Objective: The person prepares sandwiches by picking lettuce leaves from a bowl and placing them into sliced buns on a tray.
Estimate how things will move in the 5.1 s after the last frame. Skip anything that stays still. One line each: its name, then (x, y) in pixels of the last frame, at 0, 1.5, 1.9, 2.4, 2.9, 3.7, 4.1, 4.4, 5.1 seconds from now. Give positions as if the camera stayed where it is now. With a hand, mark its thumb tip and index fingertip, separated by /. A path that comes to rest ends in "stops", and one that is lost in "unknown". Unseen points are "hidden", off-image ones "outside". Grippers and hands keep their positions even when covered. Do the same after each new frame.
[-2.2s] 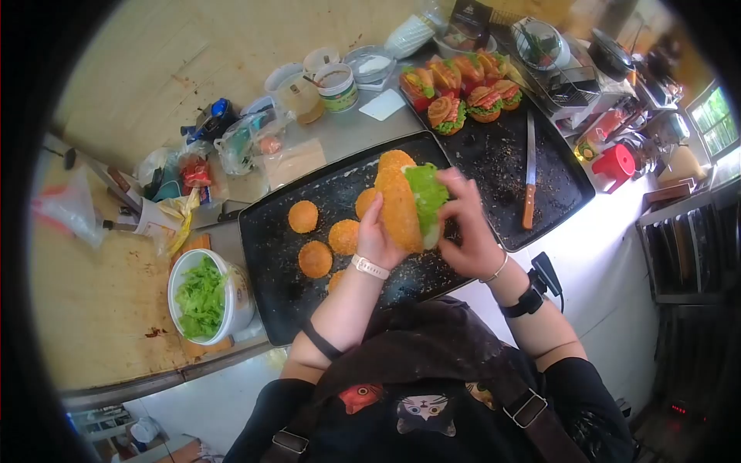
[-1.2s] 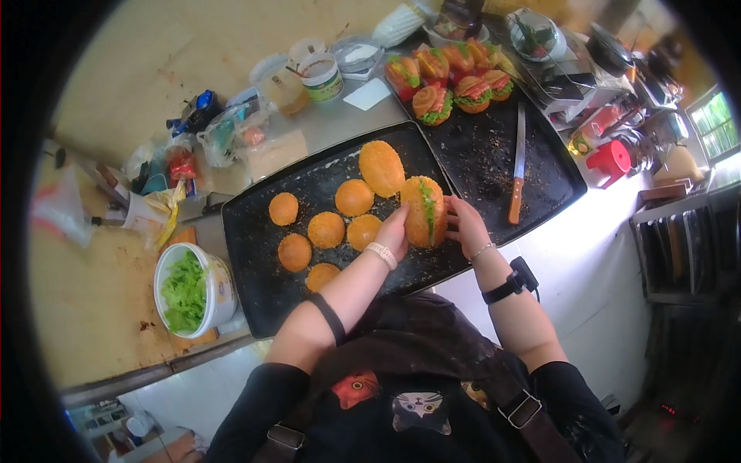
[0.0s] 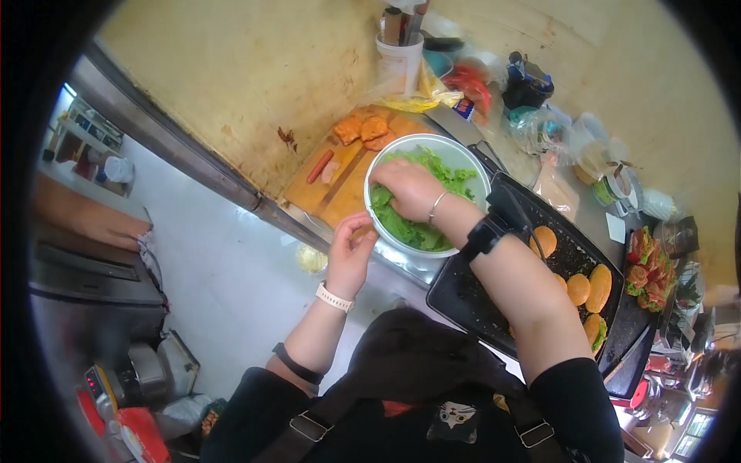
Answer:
long golden bun: (599, 288) (599, 288) (599, 288) (599, 288) (599, 288) (599, 288) (599, 288) (599, 288) (621, 300)
green lettuce leaf: hidden (421, 160) (431, 165) (429, 175) (428, 181) (452, 189) (595, 297) (596, 428) (643, 367)
left hand: (372, 235)/(370, 221) (419, 178)/(418, 176) (426, 182)/(423, 190) (433, 182)/(434, 177) (439, 203)/(441, 194) (453, 213)/(450, 170) (586, 286)/(596, 260) (600, 282)/(587, 269) (630, 296)/(619, 289)
right hand: (394, 195)/(375, 182) (435, 156)/(440, 122) (435, 189)/(433, 193) (435, 202)/(430, 199) (437, 210)/(443, 212) (476, 202)/(460, 176) (597, 306)/(598, 287) (590, 429)/(594, 427) (644, 368)/(654, 362)

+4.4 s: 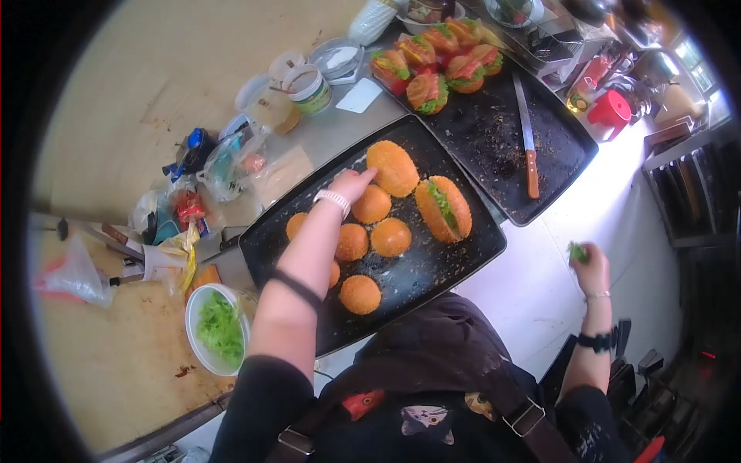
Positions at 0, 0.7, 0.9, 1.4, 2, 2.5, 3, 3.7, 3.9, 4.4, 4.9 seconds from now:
long golden bun: (393, 168) (406, 151) (408, 151) (411, 158) (402, 147) (387, 158) stops
green lettuce leaf: (578, 251) (515, 161) (456, 127) (432, 140) (400, 137) (384, 154) stops
torn lettuce piece: hidden hidden hidden hidden hidden hidden hidden hidden hidden (218, 331) (203, 328)
left hand: (372, 171)/(361, 176) (401, 139)/(398, 143) (387, 141)/(399, 130) (380, 152)/(402, 135) (378, 141)/(389, 140) (276, 329)/(265, 320) (228, 388)/(221, 385) (219, 383)/(212, 379) (223, 384)/(217, 379) (226, 377)/(218, 373) (207, 341)/(205, 332)
right hand: (575, 258)/(579, 249) (517, 161)/(526, 131) (455, 123)/(455, 87) (442, 128)/(452, 93) (410, 120)/(403, 125) (324, 242)/(305, 210) (234, 352)/(205, 346) (211, 323)/(185, 317) (213, 336)/(199, 333) (223, 331)/(219, 326) (202, 340)/(201, 330)

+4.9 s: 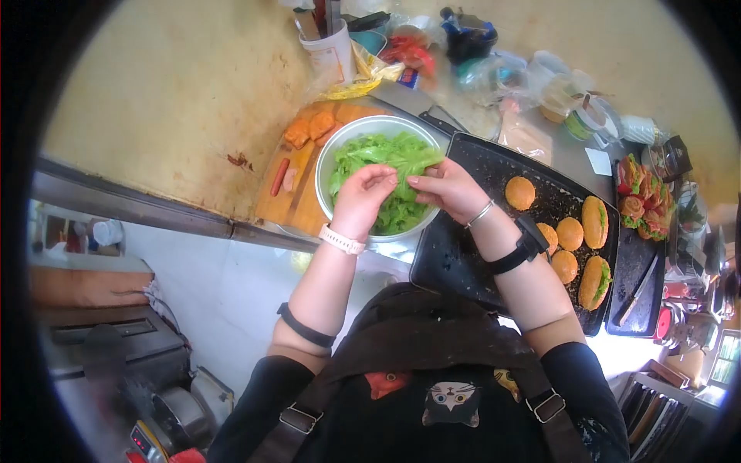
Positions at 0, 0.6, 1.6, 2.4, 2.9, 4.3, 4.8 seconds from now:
round sesame bun: (516, 283) (516, 283) (516, 283) (516, 283) (527, 288) (540, 265) (531, 276)
torn lettuce piece: (415, 166) (410, 174) (407, 174) (600, 285) (575, 344) (551, 258) (547, 277)
left hand: (396, 181)/(392, 167) (386, 174)/(385, 170) (363, 162)/(378, 168) (508, 266)/(522, 240) (520, 303)/(545, 272) (531, 279)/(543, 246) (523, 273)/(526, 246)
right hand: (410, 176)/(408, 164) (412, 178)/(415, 159) (418, 159)/(415, 158) (612, 291)/(606, 272) (580, 350)/(584, 351) (549, 265)/(560, 255) (531, 281)/(536, 264)

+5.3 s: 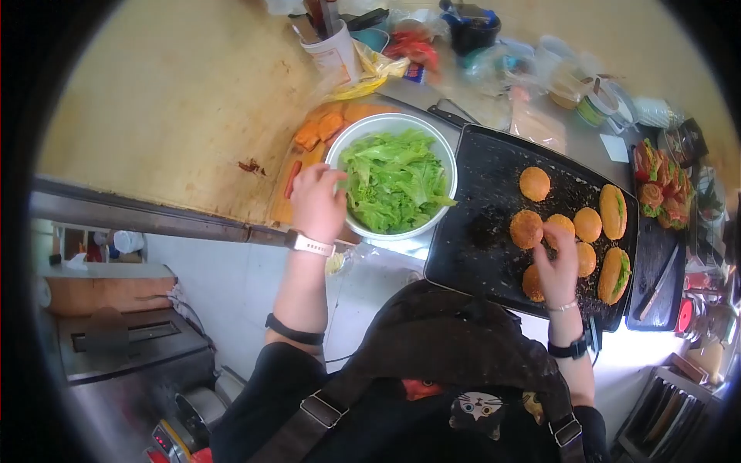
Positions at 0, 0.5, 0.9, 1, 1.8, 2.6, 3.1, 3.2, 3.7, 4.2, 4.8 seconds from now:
torn lettuce piece: hidden hidden (388, 184) (391, 171) (395, 168) (393, 179) (325, 174) (347, 179) (566, 249) (583, 304) (559, 238)
left hand: (339, 191)/(342, 177) (331, 208)/(325, 200) (373, 190)/(373, 172) (388, 191)/(390, 174) (383, 180)/(376, 155) (396, 174)/(410, 162) (344, 166)/(363, 168) (368, 179)/(376, 180) (507, 266)/(508, 242) (535, 251)/(551, 206) (539, 267)/(544, 203)
right hand: (540, 244)/(545, 229) (367, 212)/(373, 207) (391, 165)/(389, 161) (397, 165)/(395, 159) (404, 182)/(410, 177) (397, 195)/(395, 190) (396, 181)/(413, 165) (398, 154)/(404, 149) (566, 259)/(572, 238) (580, 303)/(595, 298) (555, 244)/(568, 236)

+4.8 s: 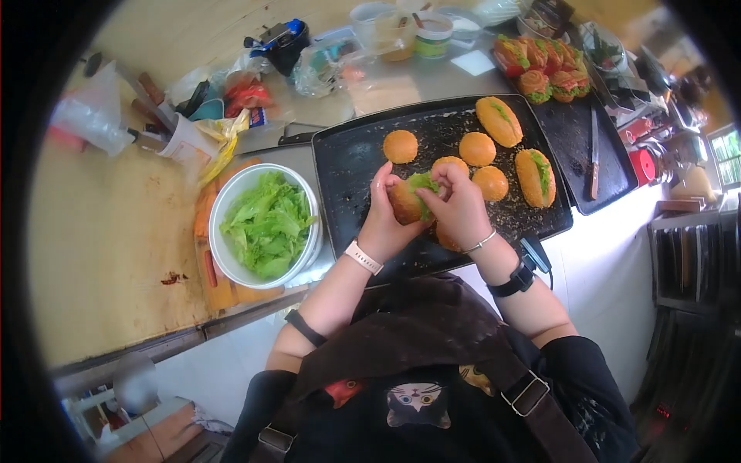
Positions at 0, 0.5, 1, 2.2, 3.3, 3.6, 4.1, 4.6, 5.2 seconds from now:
darker round sesame bun: (406, 201) (407, 200) (411, 200) hidden hidden hidden hidden (410, 217) (410, 217)
torn lettuce piece: hidden hidden hidden hidden (235, 241) (230, 245) (213, 248) (259, 196) (515, 206)
left hand: (426, 224)/(388, 165) (415, 216)/(391, 175) (416, 216)/(393, 179) (263, 285)/(250, 276) (242, 239)/(242, 229) (238, 237)/(239, 232) (223, 248)/(211, 231) (269, 212)/(235, 184) (465, 193)/(457, 152)
right hand: (421, 195)/(431, 179) (428, 193)/(427, 176) (416, 188)/(416, 156) (280, 234)/(274, 228) (247, 238)/(249, 231) (244, 243)/(252, 237) (260, 254)/(236, 230) (292, 190)/(280, 188) (514, 215)/(518, 211)

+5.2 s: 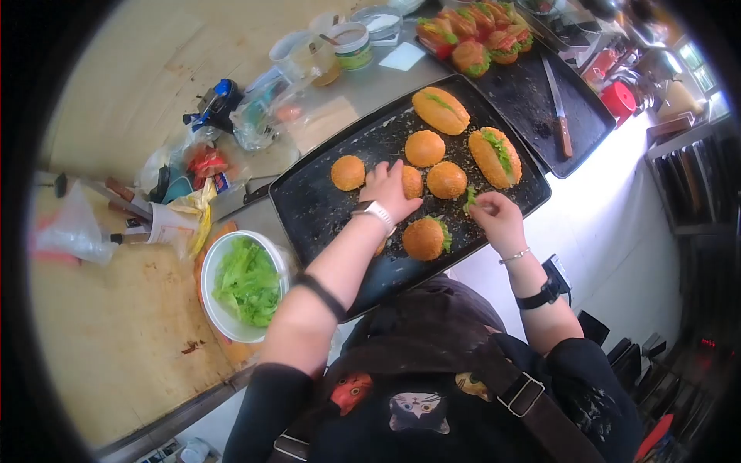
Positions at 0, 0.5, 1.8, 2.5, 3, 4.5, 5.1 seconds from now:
round sesame bun: (409, 182) (402, 191) (387, 202) (382, 200) (392, 192) hidden hidden
torn lettuce piece: (471, 200) (450, 184) (379, 185) (375, 186) (398, 182) hidden hidden
large lettuce leaf: hidden hidden hidden hidden hidden (251, 322) (214, 296)
left hand: (417, 202)/(397, 163) (419, 214)/(382, 155) (389, 226)/(391, 216) (384, 224)/(380, 201) (383, 230)/(369, 191) (233, 346)/(208, 352) (219, 309)/(215, 302)
right hand: (471, 210)/(476, 204) (458, 185)/(466, 164) (394, 198)/(387, 192) (389, 195)/(394, 187) (395, 189)/(397, 174) (256, 314)/(255, 316) (233, 295)/(224, 285)

